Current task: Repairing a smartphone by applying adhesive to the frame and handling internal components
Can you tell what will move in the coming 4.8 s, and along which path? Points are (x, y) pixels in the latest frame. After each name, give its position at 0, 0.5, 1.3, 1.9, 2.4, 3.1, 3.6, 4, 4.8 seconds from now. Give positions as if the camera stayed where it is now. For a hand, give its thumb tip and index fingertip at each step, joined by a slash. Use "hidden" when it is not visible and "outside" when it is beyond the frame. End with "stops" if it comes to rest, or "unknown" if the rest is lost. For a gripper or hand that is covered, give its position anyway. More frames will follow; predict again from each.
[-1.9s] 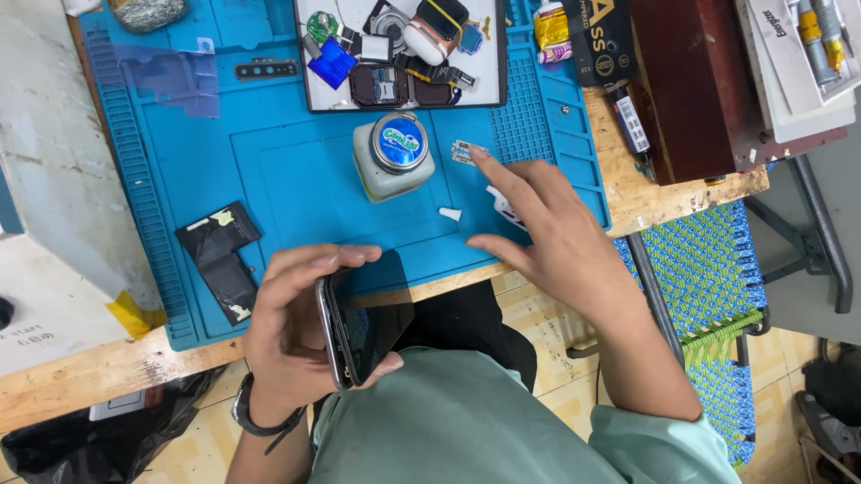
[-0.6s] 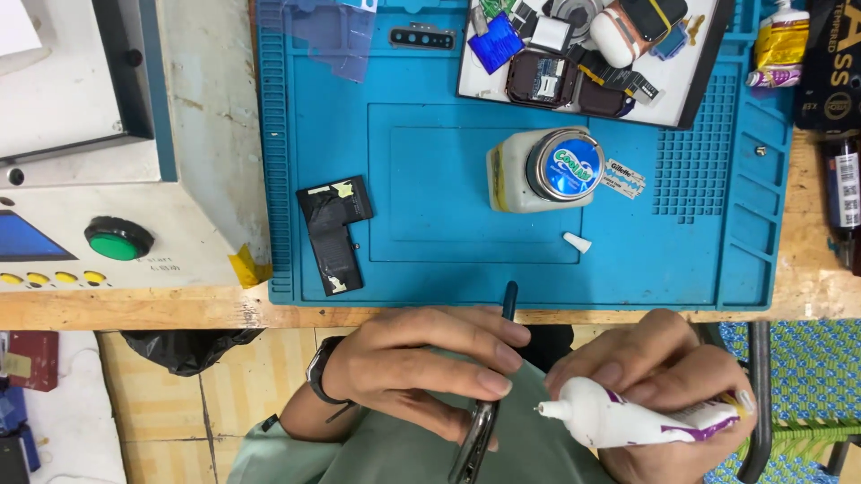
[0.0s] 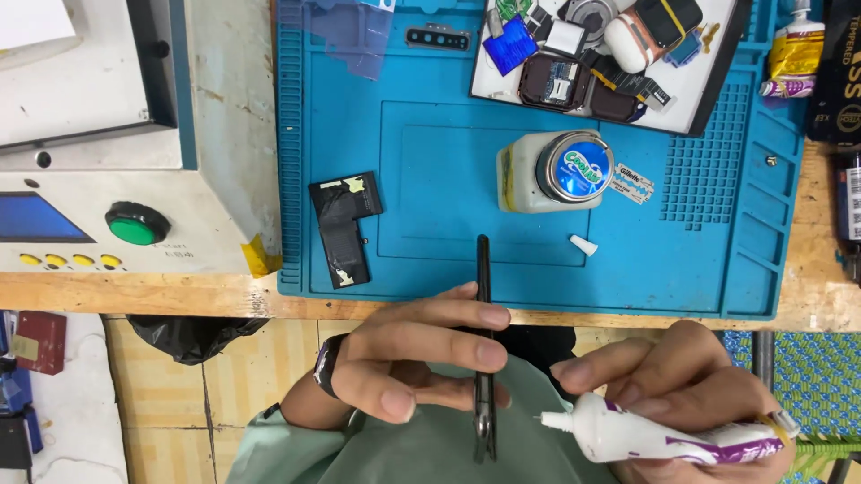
white and purple glue tube: (662, 437) (657, 429) (638, 413) (634, 369) (648, 329) (616, 332) (614, 342) (615, 343) (617, 351)
left hand: (493, 409)/(409, 397) (495, 411)/(427, 398) (486, 407)/(435, 408) (501, 418)/(437, 407) (502, 403)/(496, 402) (506, 411)/(481, 419) (504, 408)/(486, 423) (504, 403)/(494, 423) (504, 404)/(497, 418)
right hand: (698, 432)/(654, 416) (637, 442)/(649, 413) (617, 425)/(618, 386) (609, 374)/(614, 353) (628, 340)/(627, 318) (589, 347)/(592, 317) (584, 356)/(594, 328) (583, 356)/(593, 329) (586, 366)/(596, 336)

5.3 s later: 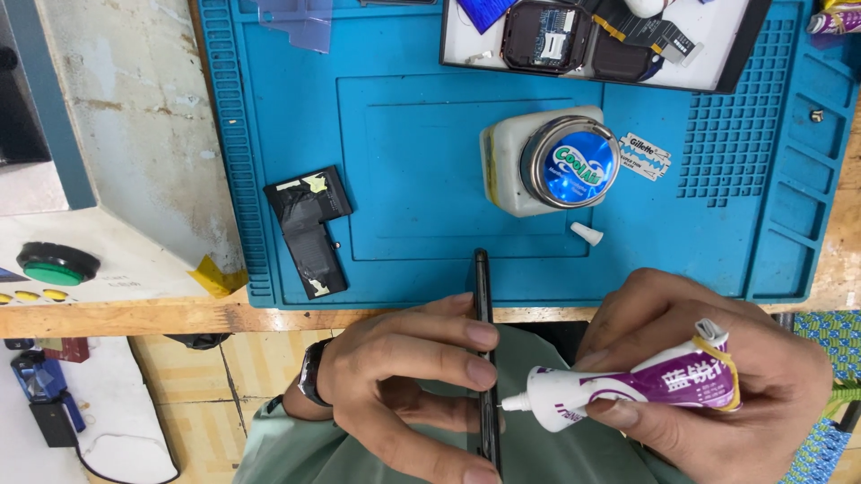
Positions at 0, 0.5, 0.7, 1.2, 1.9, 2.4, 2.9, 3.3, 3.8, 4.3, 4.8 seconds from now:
white and purple glue tube: (628, 387) (630, 400) (630, 404) (632, 410) (637, 415) (640, 411) (641, 419) (643, 429) (646, 433) (645, 423) (649, 435)
left hand: (497, 426)/(484, 459) (490, 422)/(480, 460) (493, 421)/(482, 461) (489, 425)/(481, 447) (482, 426)/(448, 444) stops
right hand: (587, 402)/(604, 364) (590, 415)/(600, 374) (589, 415)/(598, 378) (588, 426)/(600, 383) (593, 431)/(604, 387) (597, 428)/(612, 382) (597, 436)/(608, 392) (601, 447)/(608, 398) (606, 449)/(615, 400) (601, 437)/(614, 392) (604, 444)/(615, 403)

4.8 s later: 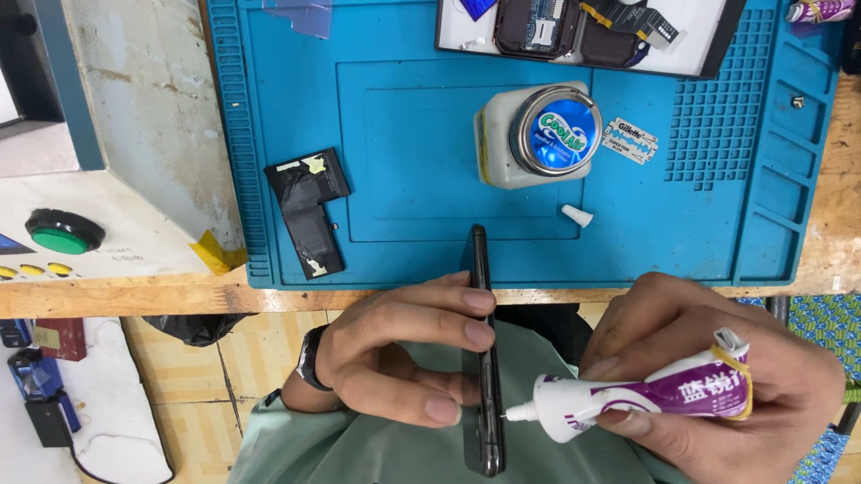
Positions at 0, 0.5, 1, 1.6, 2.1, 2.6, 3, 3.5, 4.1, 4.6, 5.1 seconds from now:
white and purple glue tube: (639, 397) (640, 399) (639, 403) (639, 406) (641, 406) (639, 412) (642, 420) (647, 432) (648, 424) (643, 421) (648, 427)
right hand: (597, 406)/(608, 369) (598, 412)/(610, 373) (598, 416)/(609, 374) (596, 419)/(607, 377) (599, 421)/(610, 378) (596, 427)/(607, 385) (601, 434)/(609, 389) (607, 446)/(612, 400) (610, 441)/(614, 387) (605, 434)/(613, 386) (608, 445)/(614, 392)

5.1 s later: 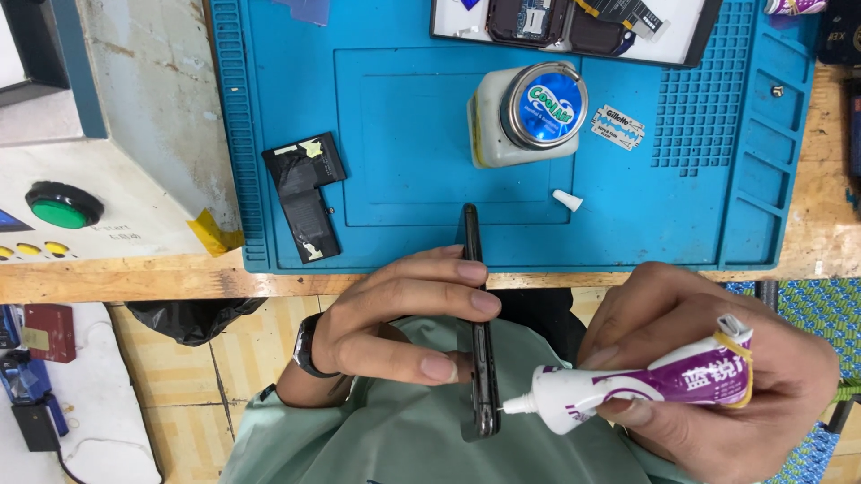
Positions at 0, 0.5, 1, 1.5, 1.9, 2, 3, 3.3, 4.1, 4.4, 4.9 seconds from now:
black smartphone: (479, 323) (477, 322) (477, 322) (475, 322) (477, 323) (477, 323) (460, 331) (461, 333) (452, 336) stops
white and purple glue tube: (639, 387) (642, 386) (643, 388) (645, 384) (643, 384) (644, 387) (757, 300) (779, 319) (653, 278) stops
left hand: (477, 371)/(442, 362) (477, 369)/(442, 356) (475, 370)/(441, 353) (475, 372)/(441, 352) (476, 374)/(441, 353) (476, 374)/(441, 352) (445, 378)/(444, 283) (445, 388)/(466, 272) (429, 384)/(471, 287) (427, 382)/(470, 285) (432, 380)/(470, 277)
right hand: (601, 405)/(607, 357) (604, 404)/(610, 355) (605, 404)/(611, 357) (608, 396)/(615, 352) (607, 401)/(612, 352) (605, 401)/(611, 354) (712, 342)/(713, 272) (730, 343)/(700, 276) (616, 308)/(616, 256) stops

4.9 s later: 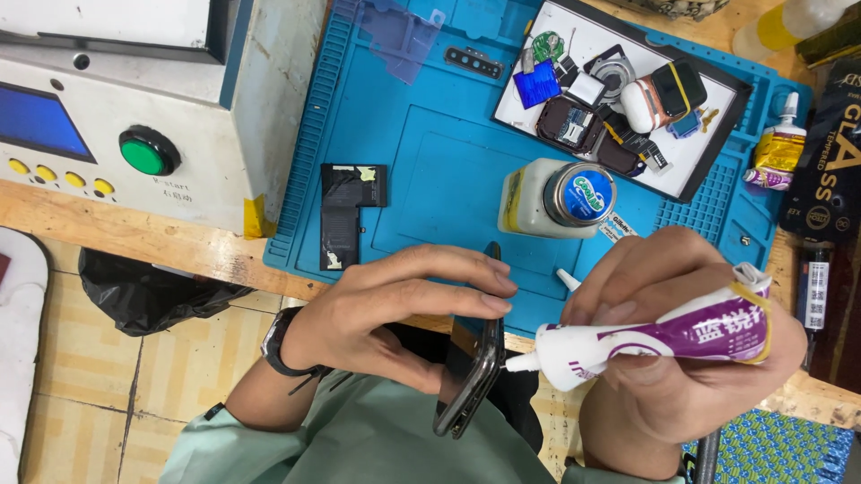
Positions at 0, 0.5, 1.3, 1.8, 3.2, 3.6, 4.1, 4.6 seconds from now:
white and purple glue tube: (648, 342) (651, 341) (653, 336) (651, 343) (687, 424) (675, 405) (660, 360) (657, 356)
left hand: (444, 388)/(498, 306) (445, 385)/(499, 304) (451, 387)/(498, 302) (450, 387)/(498, 300) (453, 390)/(492, 292) (438, 385)/(469, 272) (441, 379)/(476, 266) (441, 380)/(476, 265)
right hand: (615, 353)/(612, 316) (613, 352)/(612, 316) (620, 342)/(616, 308) (613, 351)/(611, 316) (668, 445)/(664, 387) (647, 420)/(658, 354) (609, 360)/(630, 323) (605, 348)/(626, 316)

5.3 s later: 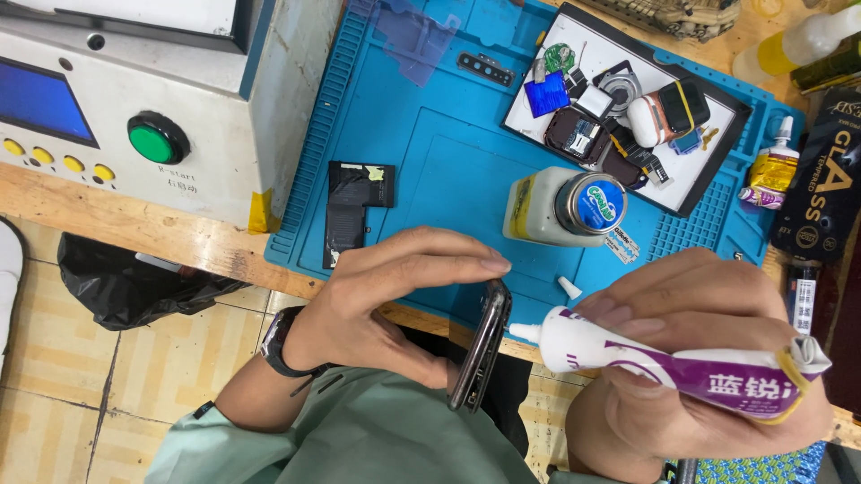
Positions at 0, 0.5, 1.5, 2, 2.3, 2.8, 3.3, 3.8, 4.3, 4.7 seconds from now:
white and purple glue tube: (669, 366) (665, 367) (656, 375) (656, 376) (654, 379) (653, 380) (652, 380) (650, 384) stops
right hand: (621, 363)/(639, 327) (616, 363)/(636, 327) (605, 375)/(619, 330) (600, 380)/(619, 334) (606, 378)/(615, 334) (607, 380)/(614, 339) (600, 388)/(615, 340) (602, 386)/(613, 344) (597, 387)/(613, 347) (591, 397)/(613, 351)

